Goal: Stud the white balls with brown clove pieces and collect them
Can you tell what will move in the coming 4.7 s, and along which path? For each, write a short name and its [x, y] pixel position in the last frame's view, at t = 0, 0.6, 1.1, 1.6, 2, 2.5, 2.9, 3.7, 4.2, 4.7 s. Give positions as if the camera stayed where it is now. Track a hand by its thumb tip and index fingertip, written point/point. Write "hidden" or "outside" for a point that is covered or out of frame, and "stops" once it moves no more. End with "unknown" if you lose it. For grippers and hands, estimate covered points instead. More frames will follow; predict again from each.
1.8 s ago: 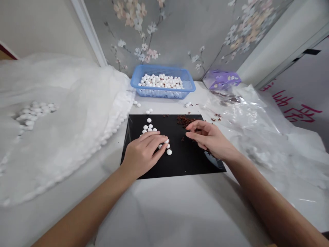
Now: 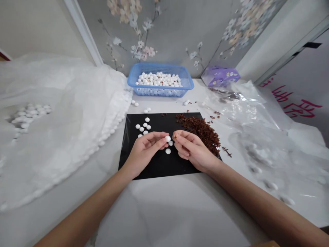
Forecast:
left hand: [167, 140]/[169, 136] [168, 141]/[170, 136] [167, 141]/[169, 136] [168, 141]/[169, 137] [168, 141]/[169, 138] [168, 145]/[170, 142] [168, 142]/[170, 140] [153, 135]/[153, 131] [155, 133]/[154, 126] [155, 129]/[152, 122]
right hand: [175, 136]/[175, 140] [175, 136]/[173, 140] [174, 136]/[173, 141] [173, 136]/[175, 142] [173, 137]/[176, 143] [172, 141]/[177, 146] [173, 141]/[177, 142] [188, 128]/[190, 123] [192, 129]/[189, 129] [189, 131]/[189, 131]

